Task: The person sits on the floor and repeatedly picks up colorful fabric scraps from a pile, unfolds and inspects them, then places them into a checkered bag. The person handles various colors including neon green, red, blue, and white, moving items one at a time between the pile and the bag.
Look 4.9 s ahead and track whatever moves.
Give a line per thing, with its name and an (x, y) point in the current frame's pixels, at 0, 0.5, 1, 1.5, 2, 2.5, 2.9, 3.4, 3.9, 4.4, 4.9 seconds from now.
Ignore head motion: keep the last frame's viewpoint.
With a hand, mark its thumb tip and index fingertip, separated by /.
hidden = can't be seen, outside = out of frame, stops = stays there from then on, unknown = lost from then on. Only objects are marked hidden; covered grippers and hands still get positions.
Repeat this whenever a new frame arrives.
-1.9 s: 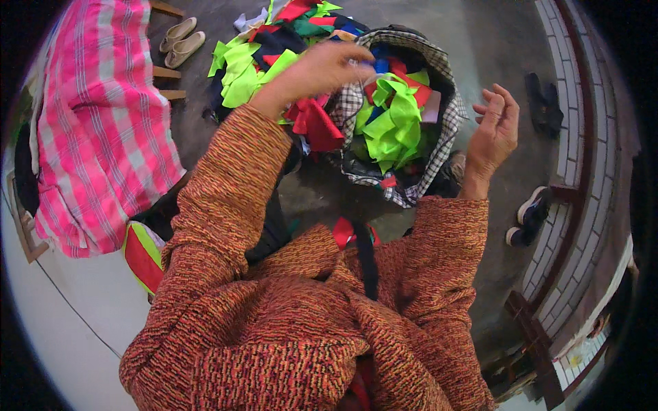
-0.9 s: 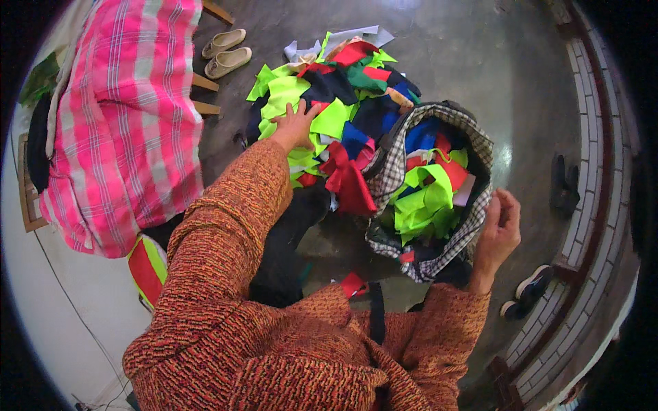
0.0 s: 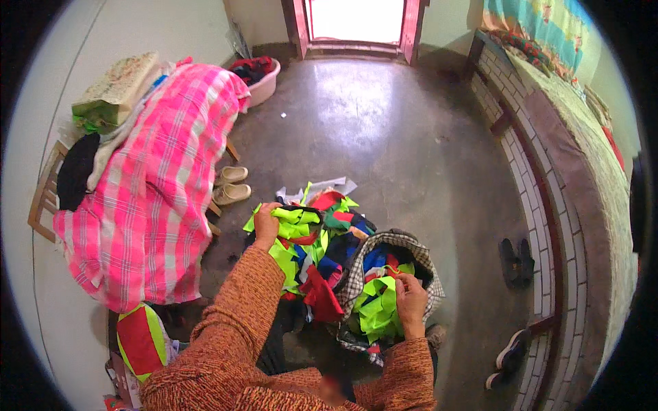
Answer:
bunch of neon green fabric scraps: (294, 221) (336, 239) (407, 278) (428, 282) (424, 293) (380, 277) (381, 256) (381, 252) (391, 263) (411, 277) (411, 279)
navy fabric scrap: hidden (337, 203) (436, 261) (477, 287) (466, 278) (446, 276) (439, 281) (386, 291) (386, 291) hidden hidden
small red fabric scrap: hidden hidden hidden hidden hidden (428, 308) (424, 310) (415, 315) (384, 313) stops
left hand: (273, 215)/(280, 205) (313, 215)/(315, 203) (396, 271)/(402, 264) (384, 252)/(389, 251) (407, 275)/(408, 265) (393, 258)/(393, 248) (368, 221)/(370, 219) (366, 220)/(370, 220) (382, 233)/(388, 236) (398, 251)/(406, 252) (410, 272)/(413, 258)
right hand: (399, 281)/(400, 276) (385, 283)/(391, 269) (421, 280)/(416, 270) (451, 288)/(453, 282) (449, 287)/(448, 281) (455, 278)/(455, 277) (438, 284)/(441, 282) (419, 293)/(427, 280) (406, 292)/(425, 267) (402, 285)/(406, 274) (412, 279)/(406, 272)

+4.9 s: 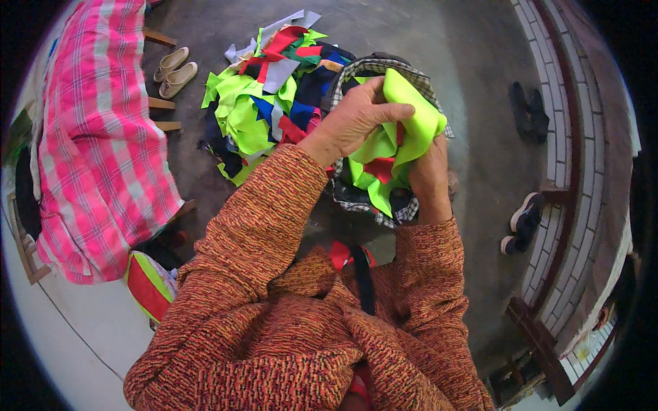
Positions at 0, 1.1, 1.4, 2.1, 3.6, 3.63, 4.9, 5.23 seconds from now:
bunch of neon green fabric scraps: (413, 118) (420, 125) (431, 126) (446, 116) (433, 127) (428, 130) hidden hidden
neon green fabric pieces: hidden (240, 106) (240, 106) (240, 106) (240, 106) (240, 106) (240, 106) (238, 89)
left hand: (411, 108)/(412, 87) (413, 125)/(415, 96) (407, 129)/(408, 105) (368, 76)/(379, 75) (370, 87)/(381, 82) (373, 91)/(382, 85) (265, 120)/(244, 104) (235, 108)/(236, 106)
right hand: (415, 118)/(405, 108) (429, 121)/(414, 105) (439, 120)/(424, 107) (443, 125)/(451, 115) (434, 127)/(442, 113) (429, 130)/(439, 114) (402, 156)/(409, 137) (402, 160)/(409, 139)

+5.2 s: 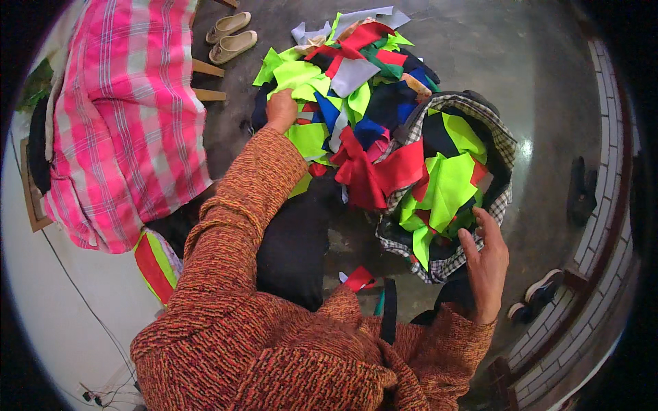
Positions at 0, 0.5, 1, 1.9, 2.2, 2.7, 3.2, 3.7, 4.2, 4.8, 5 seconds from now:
neon green fabric pieces: (300, 80) (372, 87) (487, 174) (442, 202) (440, 189) stops
large red fabric piece: (375, 170) (375, 170) (375, 170) (375, 170) (375, 170) (375, 170) (375, 170) (375, 170) (394, 172) (522, 371) (534, 280)
neon green and navy scraps: hidden hidden hidden hidden hidden hidden hidden hidden hidden (471, 258) (510, 243)
left hand: (291, 98)/(292, 95) (332, 76)/(350, 57) (480, 207)/(484, 188) (464, 218)/(473, 207) (466, 200)/(474, 185) (284, 95)/(280, 90) (351, 157)/(356, 126) (363, 172)/(377, 148) (356, 162)/(357, 156) (480, 216)/(497, 180) (483, 208)/(489, 192)
right hand: (466, 234)/(480, 212) (438, 228)/(468, 185) (498, 224)/(511, 193) (538, 224)/(541, 215) (499, 213)/(516, 196) (484, 210)/(496, 193) (474, 207)/(487, 190) (465, 216)/(480, 197) (473, 213)/(487, 197) (448, 224)/(478, 184) (453, 230)/(457, 214)

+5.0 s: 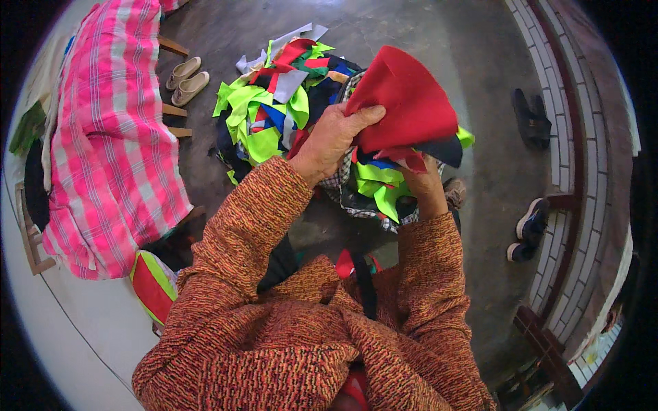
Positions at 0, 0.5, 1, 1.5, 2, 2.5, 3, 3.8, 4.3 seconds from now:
large red fabric piece: (403, 101) (350, 70) (391, 76) (398, 106) (398, 129) (408, 117) (387, 99) (367, 127) (367, 127)
neon green and navy scraps: (442, 149) (445, 125) (435, 132) hidden hidden hidden hidden hidden hidden
left hand: (379, 110)/(387, 105) (368, 100)/(377, 91) (376, 96)/(384, 88) (381, 96)/(392, 96) (387, 101)/(400, 107) (395, 119)/(389, 81) (344, 64)/(356, 71) (257, 76)/(247, 67) (284, 143)/(278, 110)
right hand: (386, 156)/(385, 144) (427, 137)/(431, 121) (451, 129)/(452, 117) (445, 122)/(445, 111) (430, 121)/(423, 112) (428, 124)/(430, 101) (416, 129)/(420, 104) (411, 142)/(421, 117) (409, 168)/(413, 141)

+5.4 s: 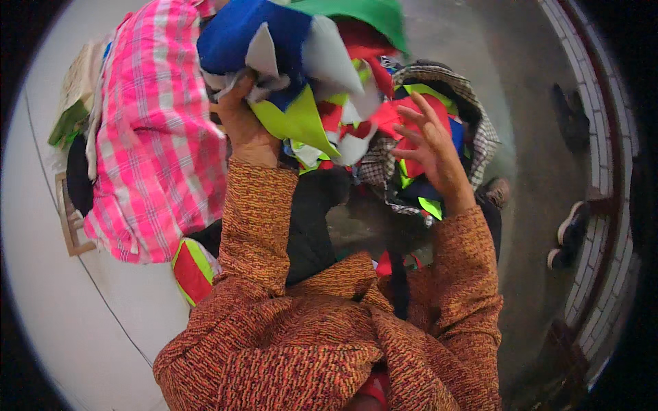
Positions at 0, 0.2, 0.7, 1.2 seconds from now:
bunch of blue, green and grey scraps: (303, 67) (417, 101) (456, 114) (463, 118)
left hand: (242, 79)/(251, 51) (346, 89)/(368, 75) (426, 96)/(425, 91) (419, 105)/(419, 101)
right hand: (428, 125)/(412, 100) (477, 123)/(449, 100) (484, 123)/(478, 110) (494, 139)/(493, 130)

